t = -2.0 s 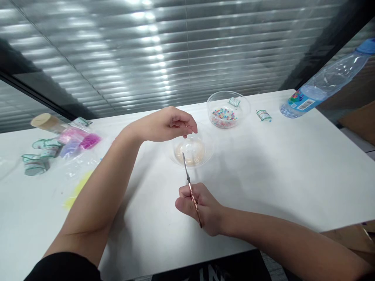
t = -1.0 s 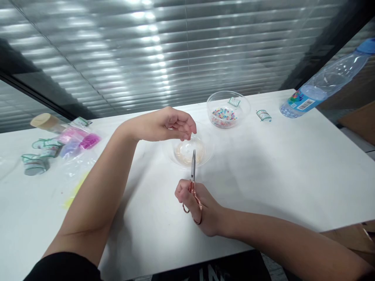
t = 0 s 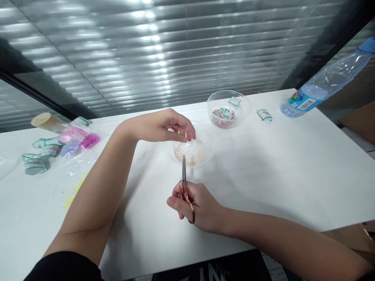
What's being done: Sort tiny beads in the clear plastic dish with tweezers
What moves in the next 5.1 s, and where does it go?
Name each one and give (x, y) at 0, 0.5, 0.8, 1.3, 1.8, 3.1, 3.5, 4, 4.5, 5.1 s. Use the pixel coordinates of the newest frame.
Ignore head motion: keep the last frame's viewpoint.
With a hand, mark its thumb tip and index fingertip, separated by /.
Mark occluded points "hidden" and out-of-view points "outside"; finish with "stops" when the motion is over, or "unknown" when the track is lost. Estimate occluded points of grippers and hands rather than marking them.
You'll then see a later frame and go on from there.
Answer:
rose-gold scissors: (185, 190) (186, 190) (187, 190) (193, 188) (191, 186) (194, 182) stops
left hand: (188, 131)/(187, 131) (188, 134)/(192, 127) (180, 132)/(179, 133) (172, 149)/(174, 149) (185, 160)/(187, 163) (187, 161)/(189, 163) (187, 163)/(188, 166) (186, 163)/(187, 167) (185, 162)/(187, 165) (184, 161)/(187, 162)
right hand: (165, 202)/(175, 204) (168, 207)/(180, 206) (167, 210)/(180, 202) (174, 202)/(187, 198) (174, 193)/(185, 197) (177, 189)/(187, 195) (177, 189)/(187, 194) (176, 191)/(187, 195) (176, 191)/(189, 198) (176, 190)/(187, 198)

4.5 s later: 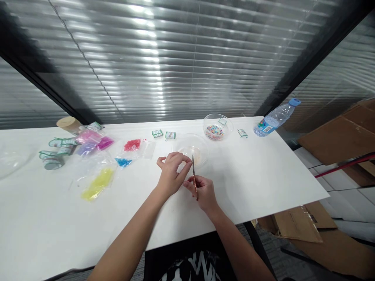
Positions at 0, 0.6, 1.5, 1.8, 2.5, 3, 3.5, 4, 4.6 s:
rose-gold scissors: (194, 177) (194, 177) (193, 177) (192, 176) (194, 171) (216, 139) (205, 144) (207, 149) (205, 153)
clear plastic dish with pale tiny beads: (191, 152) (191, 152) (191, 152) (191, 152) (191, 152) (186, 152) (181, 153) (183, 150) (179, 153)
left hand: (189, 162)/(189, 165) (188, 162)/(190, 163) (187, 161)/(189, 163) (187, 161)/(189, 163) (183, 159)/(185, 161) (172, 156)/(176, 160) (171, 152)/(173, 151) (173, 155)/(175, 154) (174, 157)/(174, 153)
right hand: (182, 182)/(190, 189) (182, 181)/(189, 189) (181, 181)/(188, 188) (181, 179)/(188, 187) (185, 174)/(192, 185) (209, 138)/(206, 145) (197, 146)/(201, 153) (199, 150)/(201, 156) (197, 153)/(198, 158)

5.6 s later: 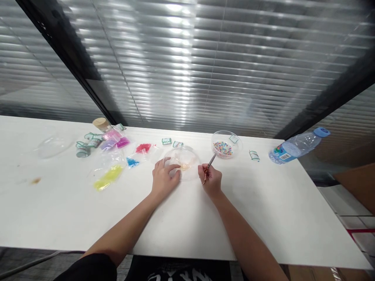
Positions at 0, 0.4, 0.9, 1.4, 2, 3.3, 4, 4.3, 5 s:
rose-gold scissors: (208, 168) (206, 170) (206, 170) (207, 169) (209, 167) (215, 162) (220, 165) (194, 182) (185, 184)
clear plastic dish with pale tiny beads: (184, 163) (181, 163) (183, 163) (184, 163) (184, 162) (188, 157) stops
right hand: (200, 167)/(200, 172) (197, 169)/(198, 174) (198, 169)/(198, 174) (199, 168)/(199, 173) (199, 167)/(200, 172) (204, 161)/(205, 163) (207, 163)/(213, 166) (181, 186)/(197, 189) (174, 192)/(190, 193)

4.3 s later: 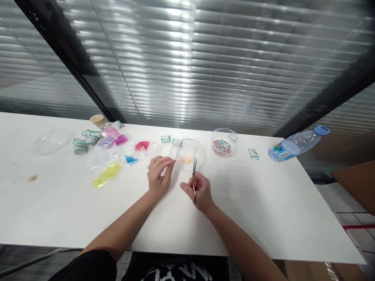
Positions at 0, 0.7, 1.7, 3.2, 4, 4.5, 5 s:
rose-gold scissors: (193, 180) (184, 182) (184, 181) (194, 172) (202, 169) stops
left hand: (172, 164)/(175, 163) (176, 165)/(174, 166) (176, 164)/(172, 166) (179, 163)/(181, 163) (185, 164)/(187, 167) stops
right hand: (180, 184)/(196, 187) (173, 190)/(189, 191) (173, 187)/(189, 191) (185, 172)/(194, 183) (194, 168)/(199, 179) stops

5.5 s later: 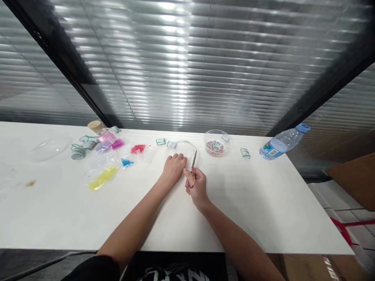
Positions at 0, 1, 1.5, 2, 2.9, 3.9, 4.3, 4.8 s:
rose-gold scissors: (193, 169) (186, 172) (187, 172) (189, 171) (186, 173) stops
left hand: (183, 164)/(183, 167) (178, 157)/(180, 159) (184, 170)/(184, 168) (178, 164)/(182, 163) stops
right hand: (184, 168)/(192, 179) (178, 173)/(187, 181) (178, 174)/(188, 182) (180, 171)/(187, 180) (176, 176)/(189, 183) stops

